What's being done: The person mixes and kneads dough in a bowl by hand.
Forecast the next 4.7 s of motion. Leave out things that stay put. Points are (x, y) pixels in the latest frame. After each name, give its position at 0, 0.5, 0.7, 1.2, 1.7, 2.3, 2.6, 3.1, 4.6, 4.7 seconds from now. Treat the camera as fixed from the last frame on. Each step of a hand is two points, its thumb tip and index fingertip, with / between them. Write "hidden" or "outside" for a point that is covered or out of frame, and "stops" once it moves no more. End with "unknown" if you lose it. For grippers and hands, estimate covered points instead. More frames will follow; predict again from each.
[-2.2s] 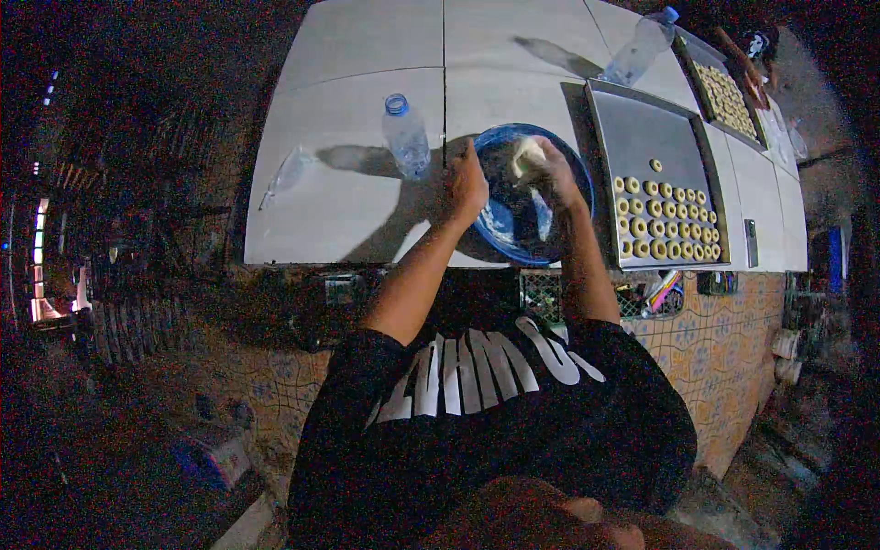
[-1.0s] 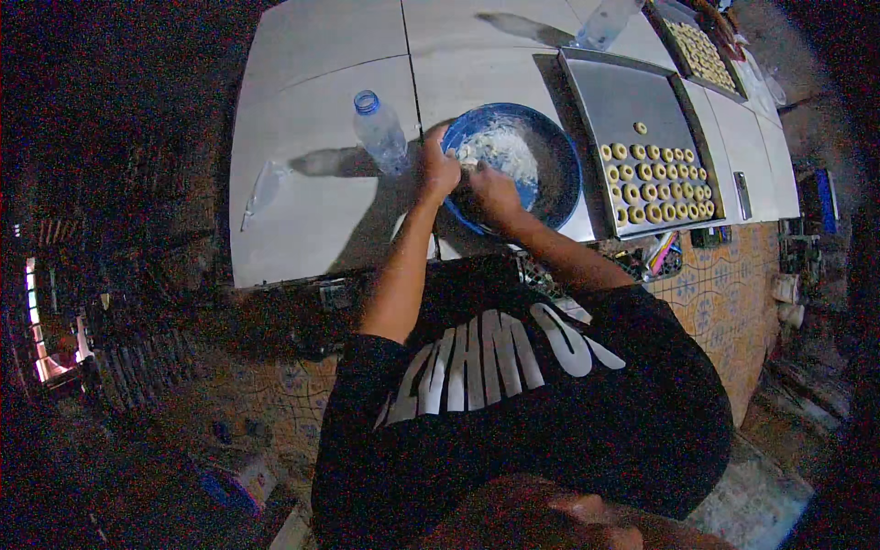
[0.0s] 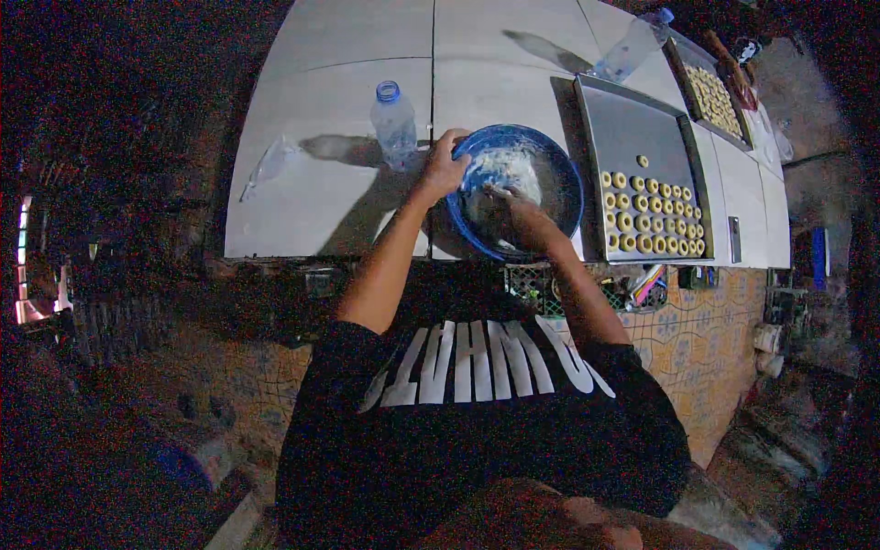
blue plastic mixing bowl: (514, 192) (499, 181) (499, 180) (500, 183) (498, 180) (501, 179) (498, 176) (492, 174) (514, 197) (514, 197)
lump of pale dough: (487, 201) (465, 171) (507, 135) (474, 190) (467, 175) (464, 170) (468, 159) (481, 173) (507, 192) (502, 193)
left hand: (468, 156)/(467, 139) (443, 157)/(431, 137) (441, 159)/(432, 143) (442, 156)/(429, 140) (443, 154)/(432, 136) (448, 149)/(441, 134) (444, 145)/(435, 129) (440, 144)/(429, 130) (474, 158)/(473, 136) (474, 159)/(469, 137)
right hand: (498, 223)/(488, 187) (463, 171)/(468, 165) (507, 135)/(504, 127) (476, 199)/(480, 187) (459, 191)/(461, 175) (459, 182)/(455, 163) (467, 160)/(474, 148) (466, 165)/(479, 157) (518, 190)/(522, 179) (522, 178)/(531, 169)

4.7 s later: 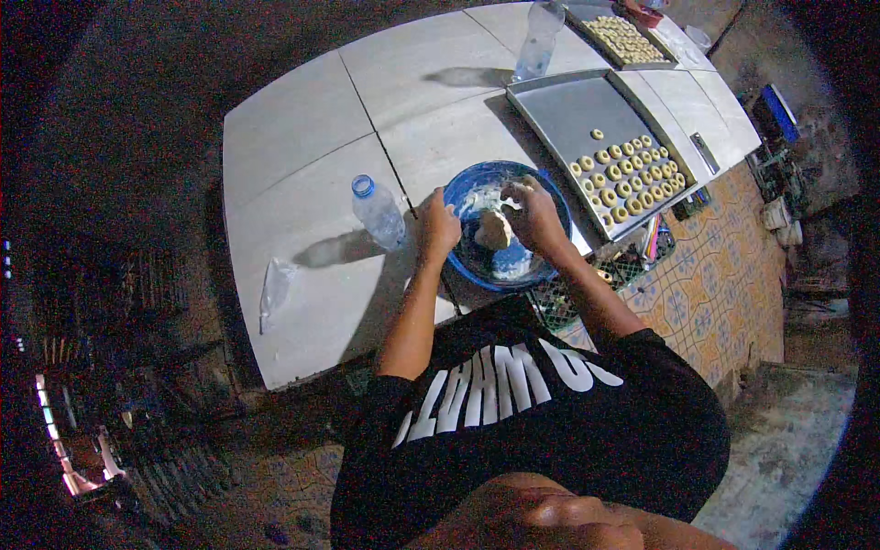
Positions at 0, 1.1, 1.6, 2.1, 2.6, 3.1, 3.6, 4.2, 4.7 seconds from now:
blue plastic mixing bowl: (505, 225) (500, 209) (502, 218) (505, 223) (506, 221) (502, 210) (508, 216) (499, 205) (506, 231)
lump of pale dough: (494, 228) (468, 211) (473, 214) (501, 203) (479, 212) (474, 192) (484, 218) (469, 196) (479, 230)
left hand: (454, 208)/(441, 191) (450, 205)/(437, 181) (449, 217)/(435, 188) (450, 216)/(442, 179) (454, 198)/(451, 174) (446, 204)/(435, 174) (451, 205)/(444, 179) (446, 202)/(432, 179) (463, 206)/(463, 184)
right hand: (505, 206)/(509, 195) (471, 228)/(463, 196) (481, 215)/(481, 205) (537, 184)/(522, 185) (476, 214)/(481, 204) (488, 203)/(480, 177) (483, 231)/(480, 203) (468, 207)/(472, 183) (486, 243)/(479, 222)

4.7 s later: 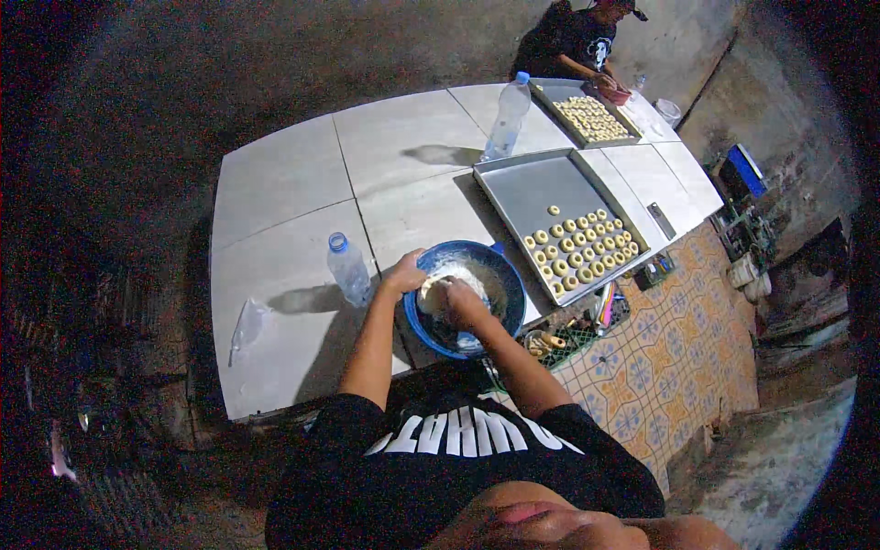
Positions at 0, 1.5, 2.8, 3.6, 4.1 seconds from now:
lump of pale dough: (439, 296) (495, 249) (464, 271) (491, 260) (485, 271)
left hand: (426, 274)/(428, 254) (427, 268)/(425, 260) (462, 233)/(457, 255) (486, 244)/(490, 224) (481, 238)/(478, 253)
right hand: (444, 308)/(439, 288) (527, 236)/(498, 227) (518, 261)/(477, 250) (553, 256)/(502, 233) (547, 254)/(496, 244)

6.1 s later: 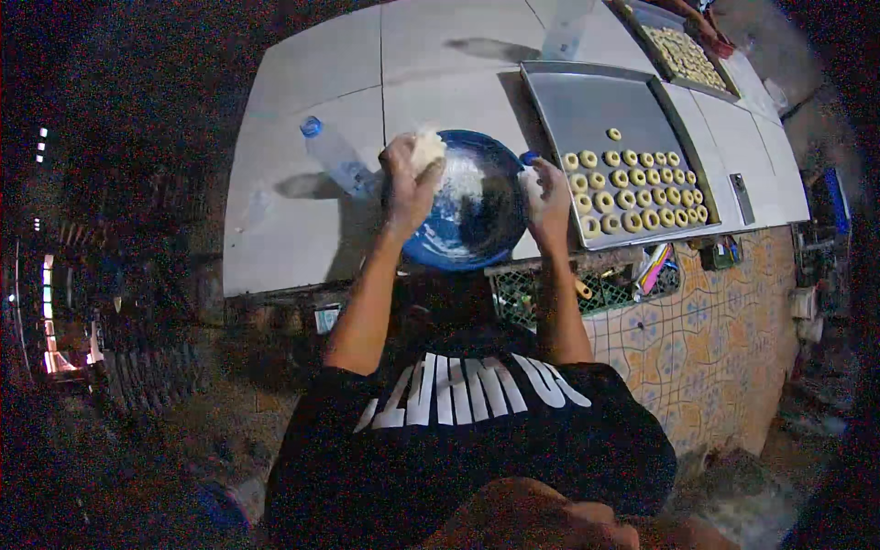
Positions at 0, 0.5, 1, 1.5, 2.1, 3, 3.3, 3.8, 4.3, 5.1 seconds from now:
lump of pale dough: (425, 150) (477, 191) (472, 184) (463, 164) (450, 183) (479, 179) (417, 152) (481, 181) (397, 156) (422, 137)
left hand: (438, 160)/(415, 137) (479, 206)/(474, 172) (484, 191)/(461, 172) (475, 169)/(455, 146) (473, 182)/(467, 168) (499, 188)/(489, 157) (419, 127)/(424, 118) (507, 187)/(491, 162) (356, 124)/(388, 127) (370, 116)/(417, 115)
right hand: (525, 176)/(534, 164) (516, 189)/(519, 168) (507, 185)/(513, 154) (481, 194)/(465, 173) (468, 207)/(462, 171) (469, 221)/(461, 187) (475, 218)/(447, 203) (460, 191)/(464, 147) (473, 224)/(447, 207) (554, 233)/(551, 130)

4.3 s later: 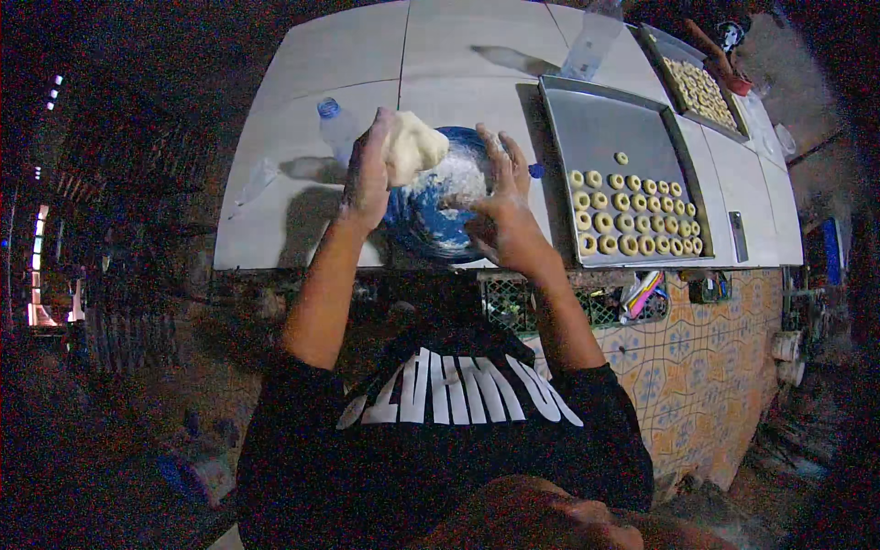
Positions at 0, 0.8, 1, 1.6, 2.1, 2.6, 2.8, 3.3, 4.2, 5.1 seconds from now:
blue plastic mixing bowl: (445, 194) (445, 194) (445, 194) (445, 194) (445, 194) (445, 194) (445, 194) (459, 203) (475, 221) (494, 224)
lump of pale dough: (411, 147) (438, 132) (492, 178) (461, 181) (493, 185) (501, 199) (526, 190) (447, 230) stops
left hand: (373, 112)/(403, 119) (389, 105)/(435, 111) (482, 169)/(498, 180) (420, 147)/(467, 152) (471, 163)/(477, 162) (475, 198)/(485, 186) (406, 165)/(431, 154) (406, 207)/(385, 170) (424, 181)/(437, 152) (435, 198)/(439, 171)
right hand: (475, 225)/(451, 205) (555, 242)/(563, 144) (553, 216)/(525, 138) (615, 189)/(553, 140) (500, 188)/(497, 159) (500, 203)/(494, 183) (527, 199)/(525, 178) (501, 212)/(502, 188) (527, 194)/(531, 164) (498, 159)/(498, 135)

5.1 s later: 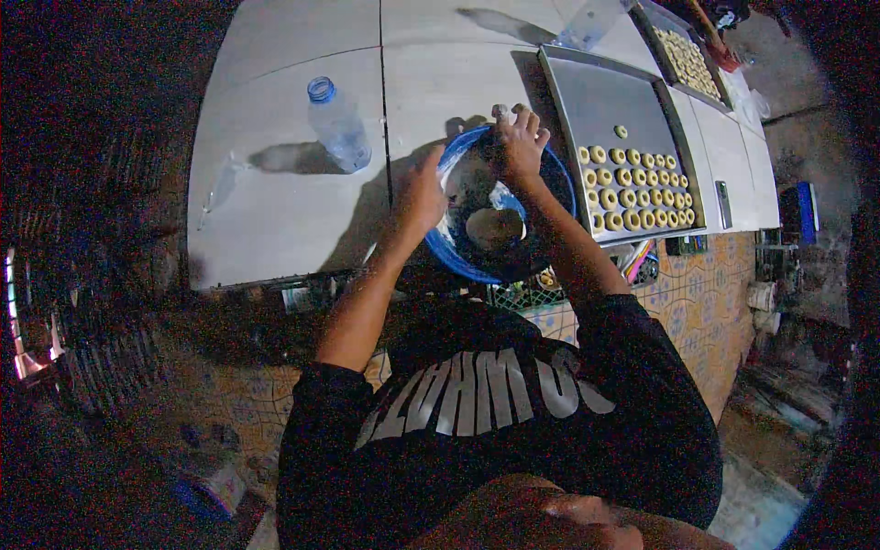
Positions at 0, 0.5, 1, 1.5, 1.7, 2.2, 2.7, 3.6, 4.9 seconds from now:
blue plastic mixing bowl: (499, 203) (499, 203) (486, 202) (482, 186) (484, 188) (483, 191) (483, 180) stops
lump of pale dough: (495, 228) (495, 228) (495, 228) (495, 228) (495, 228) (495, 228) (487, 220) (483, 205) (473, 209)
left hand: (436, 180)/(438, 149) (437, 160)/(437, 143) (418, 171)/(419, 139) (416, 153)/(416, 129) (419, 155)/(418, 135) (424, 152)/(420, 135) (460, 209)/(458, 168) (464, 193)/(460, 176) (429, 157)/(431, 121)
right hand: (499, 133)/(499, 108) (468, 153)/(454, 109) (454, 167)/(441, 124) (476, 204)/(457, 184) (481, 195)/(473, 178) (492, 202)/(475, 177) (503, 192)/(493, 174) (482, 210)/(475, 177) (540, 146)/(541, 121)

